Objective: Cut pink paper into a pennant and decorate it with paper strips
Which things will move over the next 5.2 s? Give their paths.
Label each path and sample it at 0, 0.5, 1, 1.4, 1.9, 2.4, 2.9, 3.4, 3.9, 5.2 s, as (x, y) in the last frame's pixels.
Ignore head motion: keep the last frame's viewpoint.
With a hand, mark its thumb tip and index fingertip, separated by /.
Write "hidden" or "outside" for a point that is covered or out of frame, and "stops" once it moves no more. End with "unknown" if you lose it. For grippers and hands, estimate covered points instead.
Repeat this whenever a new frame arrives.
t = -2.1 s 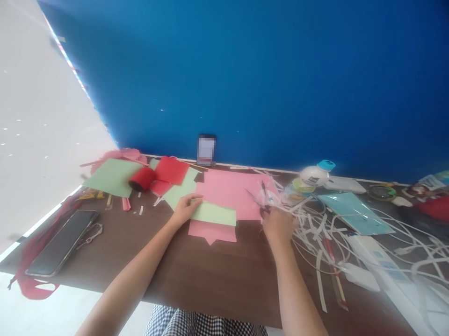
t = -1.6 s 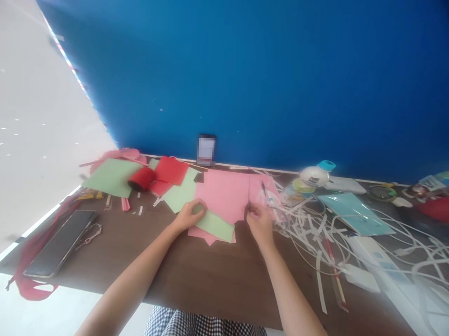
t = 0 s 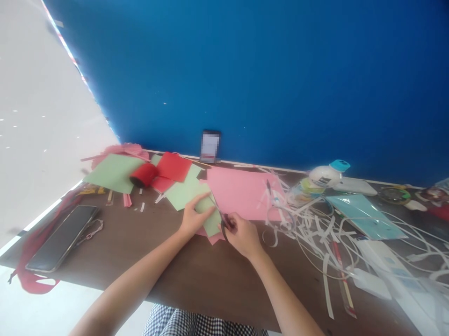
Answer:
black-handled scissors: (222, 216) (222, 215) (222, 215) (222, 215) (222, 214) (221, 213) (222, 215) (222, 215) (228, 212) (266, 200)
right hand: (221, 224)/(227, 225) (221, 225)/(228, 227) (222, 224)/(229, 227) (222, 224)/(230, 227) (223, 224)/(229, 227) (221, 223)/(228, 226) (222, 222)/(228, 226) (223, 222)/(228, 227) (228, 217)/(232, 224) (264, 206)/(267, 204)

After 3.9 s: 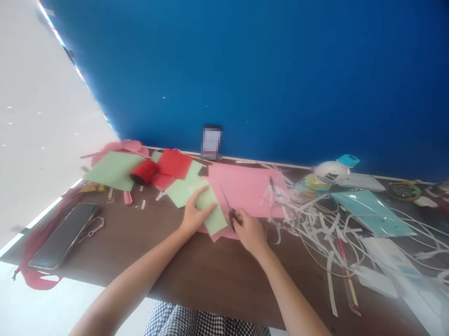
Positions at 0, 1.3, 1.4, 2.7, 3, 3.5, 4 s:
light green paper strip: (211, 210) (215, 210) (215, 209) (222, 208) stops
black-handled scissors: (230, 209) (270, 197) (271, 198) (265, 202) stops
left hand: (214, 204)/(207, 187) (213, 208)/(212, 188) (211, 205)/(207, 184) (204, 196)/(206, 195) (203, 197)/(205, 197) (209, 199)/(205, 195) (212, 201)/(211, 200)
right hand: (230, 214)/(234, 221) (267, 203)/(270, 201) (270, 203)/(276, 199) (242, 206)/(241, 203) (244, 208)/(242, 207) (241, 205)/(243, 204) (245, 204)/(243, 202)

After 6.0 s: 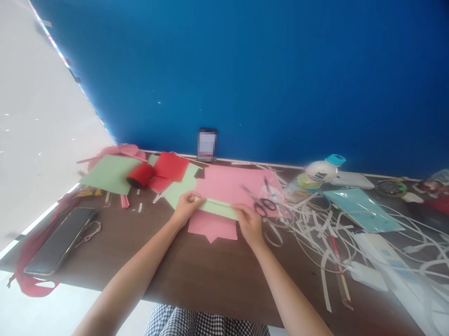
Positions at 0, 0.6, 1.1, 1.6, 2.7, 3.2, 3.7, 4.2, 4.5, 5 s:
light green paper strip: (218, 208) (218, 213) (217, 214) (215, 212) (214, 224) (217, 229) (216, 227) (216, 228) (213, 221) (207, 210)
left hand: (204, 199)/(200, 199) (212, 207)/(212, 205) (210, 204)/(210, 205) (203, 197)/(206, 200) (214, 206)/(211, 212) (211, 200)/(215, 205) (211, 203)/(213, 205) (210, 200)/(213, 199) (210, 202)/(211, 203) (206, 199)/(201, 187)
right hand: (238, 209)/(230, 208) (227, 211)/(226, 213) (229, 212)/(227, 214) (229, 210)/(228, 214) (217, 216)/(217, 222) (216, 214)/(217, 223) (215, 218)/(215, 223) (216, 217)/(218, 224) (217, 217)/(217, 223) (223, 215)/(223, 222)

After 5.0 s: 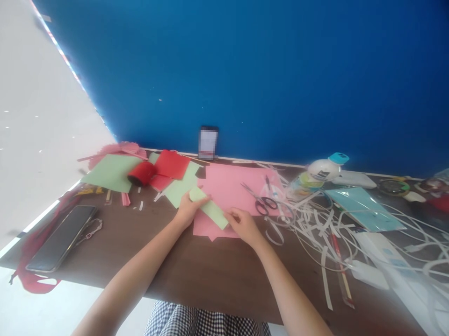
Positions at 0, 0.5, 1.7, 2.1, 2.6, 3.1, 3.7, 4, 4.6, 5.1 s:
light green paper strip: (209, 208) (216, 216) (214, 218) (211, 211) (214, 223) (209, 229) (210, 221) (212, 220) (219, 207) (217, 216)
left hand: (207, 197)/(203, 185) (215, 204)/(216, 201) (216, 204)/(218, 201) (209, 197)/(211, 194) (218, 209)/(221, 206) (218, 216)/(222, 213) (213, 205)/(215, 202) (213, 202)/(215, 199) (205, 196)/(203, 199) (214, 207)/(212, 212)
right hand: (225, 213)/(225, 221) (227, 210)/(224, 208) (223, 213)/(221, 199) (238, 205)/(239, 209) (228, 210)/(223, 210) (223, 218)/(219, 221) (232, 209)/(232, 215) (222, 215)/(219, 214) (234, 205)/(234, 206) (224, 213)/(220, 210)

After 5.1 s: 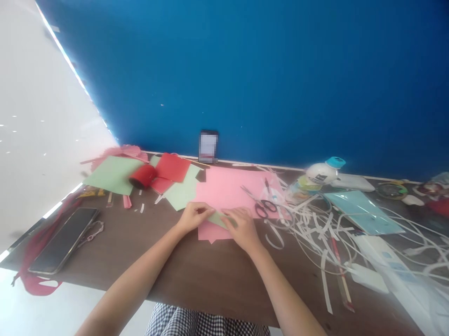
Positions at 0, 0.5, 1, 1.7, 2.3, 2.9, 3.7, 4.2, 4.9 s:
left hand: (214, 210)/(212, 215) (216, 213)/(211, 220) (204, 200)/(200, 210) (209, 208)/(209, 202) (214, 215)/(218, 217) (215, 215)/(213, 215) (214, 216)/(219, 218) (207, 210)/(211, 211) (213, 215)/(217, 214)
right hand: (224, 216)/(220, 213) (222, 218)/(219, 223) (234, 212)/(233, 219) (236, 212)/(233, 216) (227, 218)/(222, 218) (231, 214)/(229, 218) (226, 219)/(223, 223) (239, 215)/(237, 219) (230, 216)/(225, 217)

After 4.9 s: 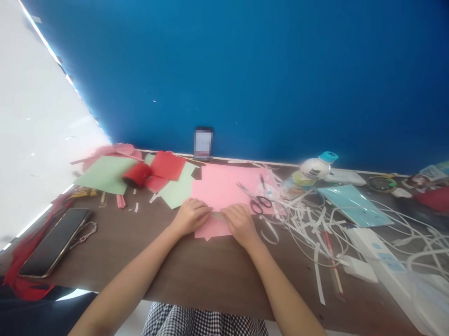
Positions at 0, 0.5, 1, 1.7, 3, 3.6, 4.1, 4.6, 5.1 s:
light green paper strip: (216, 214) (216, 215) (217, 213) (218, 213) (214, 210) (213, 208) (214, 214) (218, 221) (216, 223)
left hand: (208, 212)/(212, 211) (204, 213)/(206, 215) (206, 210)/(210, 203) (202, 210)/(206, 212) (201, 202)/(207, 203) (207, 206)/(205, 197) (210, 211)/(211, 202) (213, 217)/(216, 207) (213, 217)/(217, 208)
right hand: (225, 213)/(220, 214) (228, 212)/(223, 214) (231, 211)/(225, 213) (234, 209)/(230, 212) (227, 210)/(224, 208) (223, 210)/(223, 207) (225, 213)/(224, 210) (225, 209)/(225, 208) (228, 206)/(225, 211)

